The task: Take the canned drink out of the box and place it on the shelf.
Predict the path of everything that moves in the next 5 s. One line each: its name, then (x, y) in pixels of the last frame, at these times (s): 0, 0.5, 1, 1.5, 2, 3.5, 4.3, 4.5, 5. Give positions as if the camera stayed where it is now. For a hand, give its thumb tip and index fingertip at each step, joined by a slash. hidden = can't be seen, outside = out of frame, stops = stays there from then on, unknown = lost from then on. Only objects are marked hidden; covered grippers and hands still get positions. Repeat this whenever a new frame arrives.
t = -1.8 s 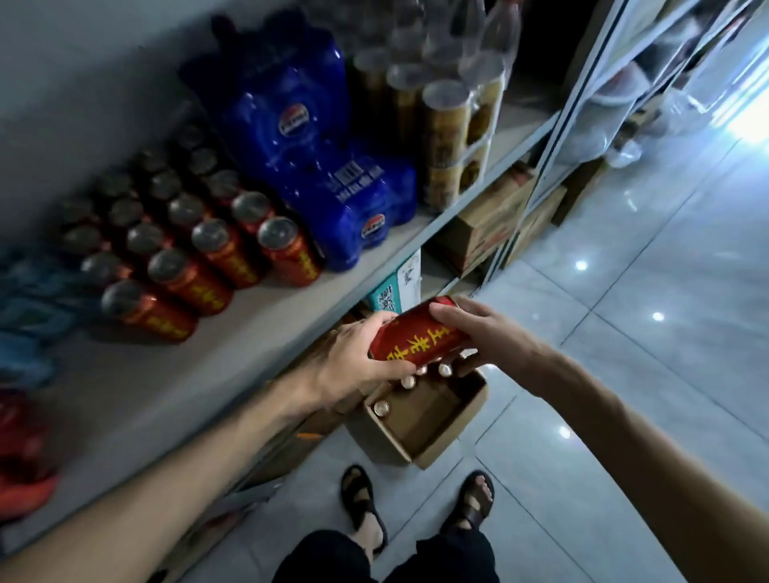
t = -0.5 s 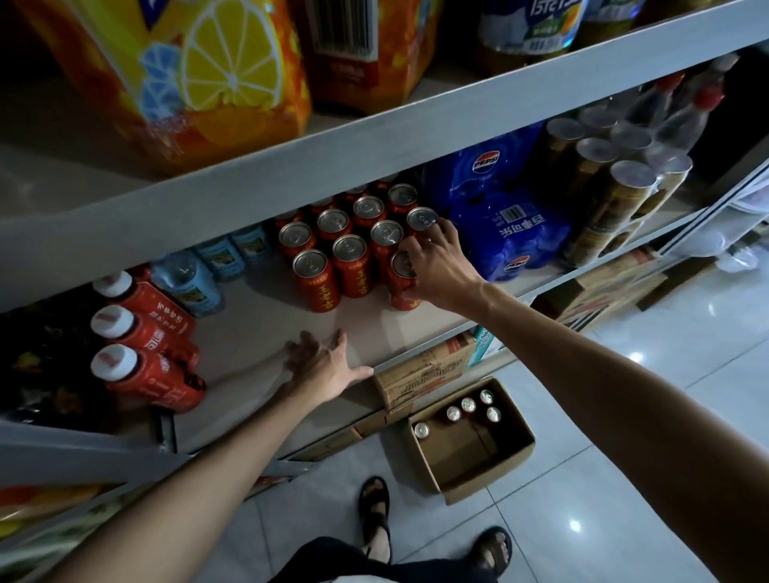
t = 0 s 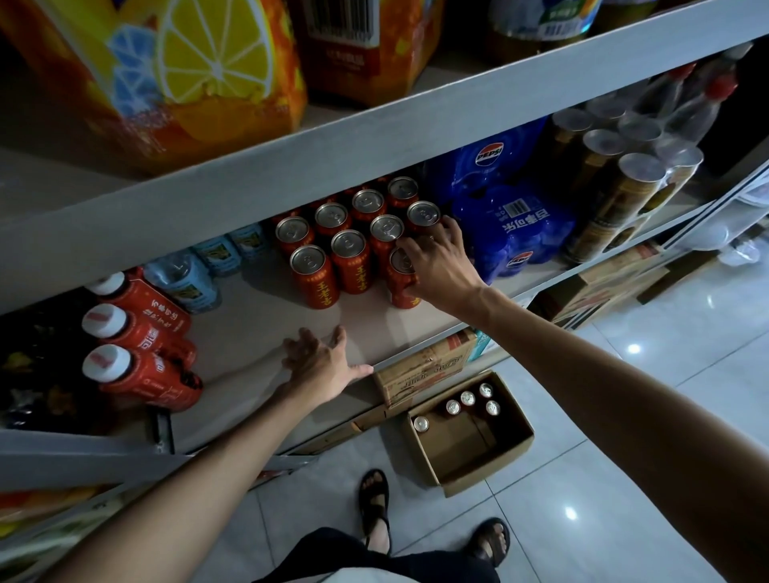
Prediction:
red drink can: (421, 426) (421, 426) (421, 426) (421, 426) (420, 426) (571, 366) (371, 292) stops
left hand: (370, 365)/(338, 323) (370, 367)/(338, 324) (453, 388)/(456, 368) (446, 448)/(430, 436) (414, 438)/(399, 422) (564, 394)/(558, 357) (355, 369)/(305, 330) (352, 381)/(308, 336) (347, 388)/(310, 336)
right hand: (403, 290)/(399, 235) (408, 290)/(403, 238) (527, 335)/(522, 315) (484, 459)/(481, 448) (421, 431)/(417, 415) (592, 356)/(567, 324) (371, 307)/(349, 247) (373, 309)/(349, 253) (374, 308)/(356, 251)

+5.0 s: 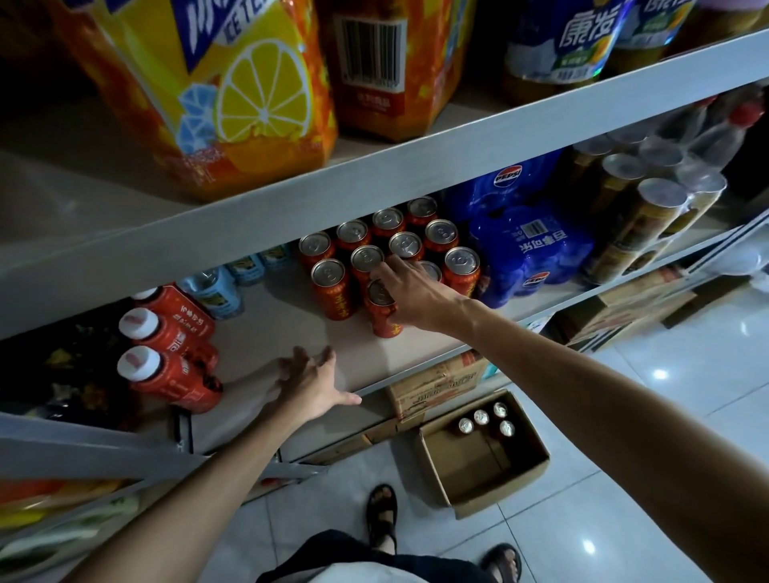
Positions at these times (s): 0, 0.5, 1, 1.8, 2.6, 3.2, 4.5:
red drink can: (506, 429) (506, 429) (506, 429) (506, 429) (501, 436) (529, 441) (349, 338)
left hand: (360, 398)/(327, 346) (360, 389)/(326, 350) (372, 377)/(348, 337) (472, 455)/(460, 447) (428, 459)/(421, 450) (527, 461)/(517, 426) (355, 391)/(328, 342)
right hand: (390, 322)/(374, 266) (392, 320)/(374, 272) (411, 328)/(399, 278) (528, 477)/(528, 476) (493, 433)/(510, 431) (550, 421)/(538, 440) (343, 346)/(331, 280)

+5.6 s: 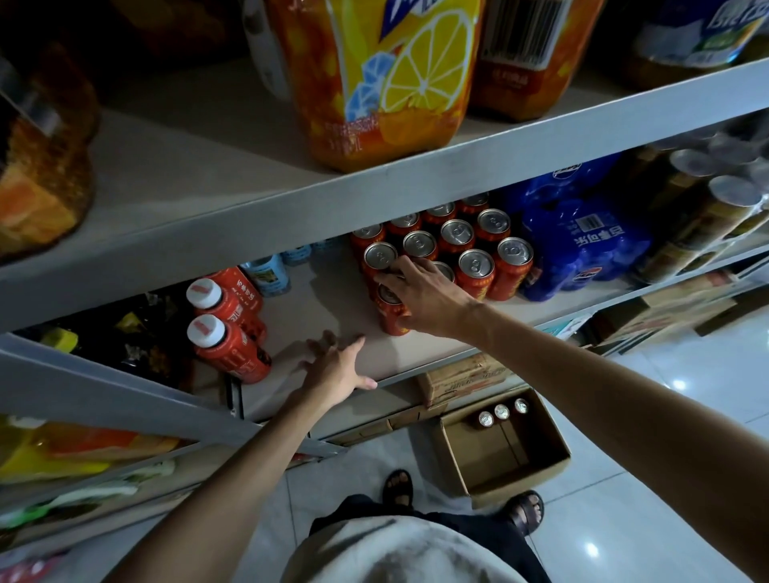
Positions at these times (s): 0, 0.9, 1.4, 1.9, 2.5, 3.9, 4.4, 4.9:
red drink can: (485, 420) (485, 420) (485, 420) (486, 421) (504, 433) (572, 359) (517, 302) (506, 305)
left hand: (377, 387)/(361, 335) (465, 386)/(473, 376) (508, 438)/(504, 430) (459, 440)/(444, 437) (488, 449)/(478, 417) (596, 408)/(568, 365) (426, 363)/(366, 337) (429, 363)/(377, 330)
right hand: (403, 321)/(381, 272) (531, 383)/(530, 355) (557, 468)/(551, 460) (491, 429)/(490, 413) (506, 436)/(512, 425) (592, 346)/(588, 328) (514, 317)/(519, 256) (504, 319)/(511, 265)

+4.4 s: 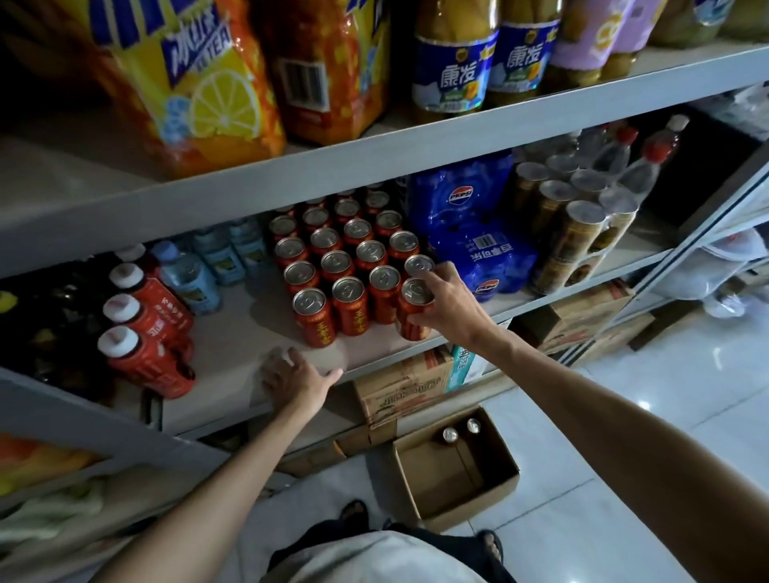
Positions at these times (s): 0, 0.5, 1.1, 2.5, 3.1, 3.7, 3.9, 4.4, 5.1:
red drink can: (449, 436) (449, 436) (449, 436) (449, 436) (449, 448) (507, 429) (519, 397) (461, 357) (371, 322)
left hand: (341, 369)/(287, 348) (345, 369)/(299, 342) (343, 367)/(297, 344) (424, 459)/(418, 462) (424, 463)/(413, 460) (510, 444)/(502, 412) (530, 421)/(512, 389) (464, 374)/(466, 350) (327, 375)/(288, 338)
right hand: (409, 321)/(413, 267) (406, 324)/(412, 277) (409, 324)/(421, 274) (451, 452)/(457, 430) (446, 453)/(454, 440) (517, 400)/(510, 417) (531, 381)/(530, 378) (469, 339)/(475, 329) (364, 336)/(355, 287)

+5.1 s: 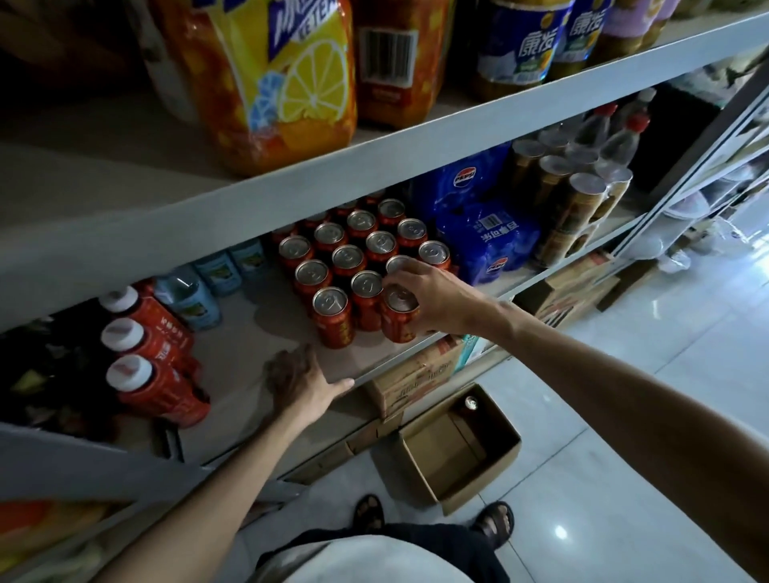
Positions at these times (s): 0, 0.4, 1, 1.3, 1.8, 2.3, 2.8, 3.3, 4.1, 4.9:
red drink can: (470, 405) (470, 405) (470, 405) (470, 405) (470, 405) (470, 405) (470, 403) (470, 409) (531, 373) (395, 340)
left hand: (358, 375)/(304, 343) (353, 380)/(308, 344) (356, 381)/(315, 349) (355, 381)/(319, 357) (459, 412)/(457, 400) (459, 425)/(448, 406) (434, 437)/(432, 406) (436, 435)/(434, 404) (540, 398)/(513, 372) (389, 382)/(364, 343)
right hand: (400, 330)/(382, 280) (411, 320)/(383, 283) (414, 322)/(385, 280) (418, 327)/(394, 283) (520, 399)/(514, 385) (518, 434)/(511, 428) (468, 406)/(469, 394) (468, 410)/(472, 401) (549, 366)/(533, 352) (393, 352)/(378, 287)

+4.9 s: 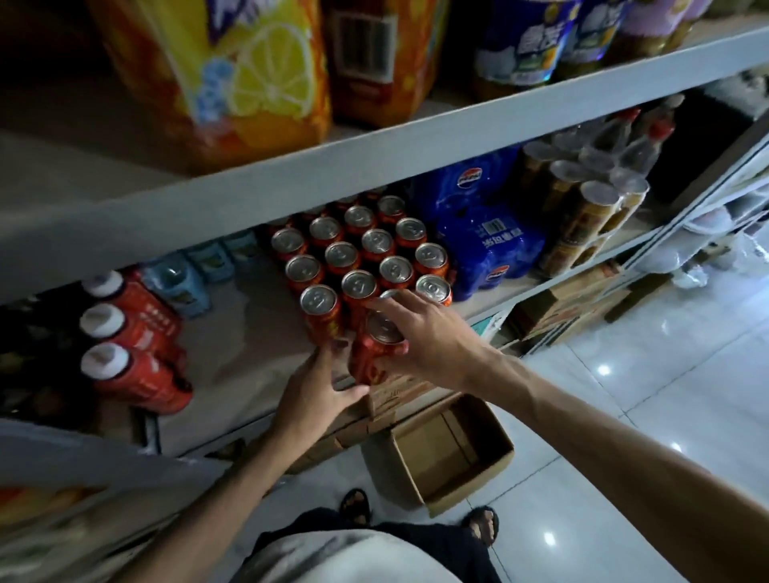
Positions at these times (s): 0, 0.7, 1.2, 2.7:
red drink can: (377, 347) (352, 341) (353, 334) (355, 332)
left hand: (371, 389)/(349, 345) (344, 378)/(310, 352) (372, 356)/(329, 345) (406, 334)/(323, 322)
right hand: (374, 360)/(364, 291) (361, 347)/(337, 307) (416, 342)/(438, 273) (417, 329)/(448, 273)

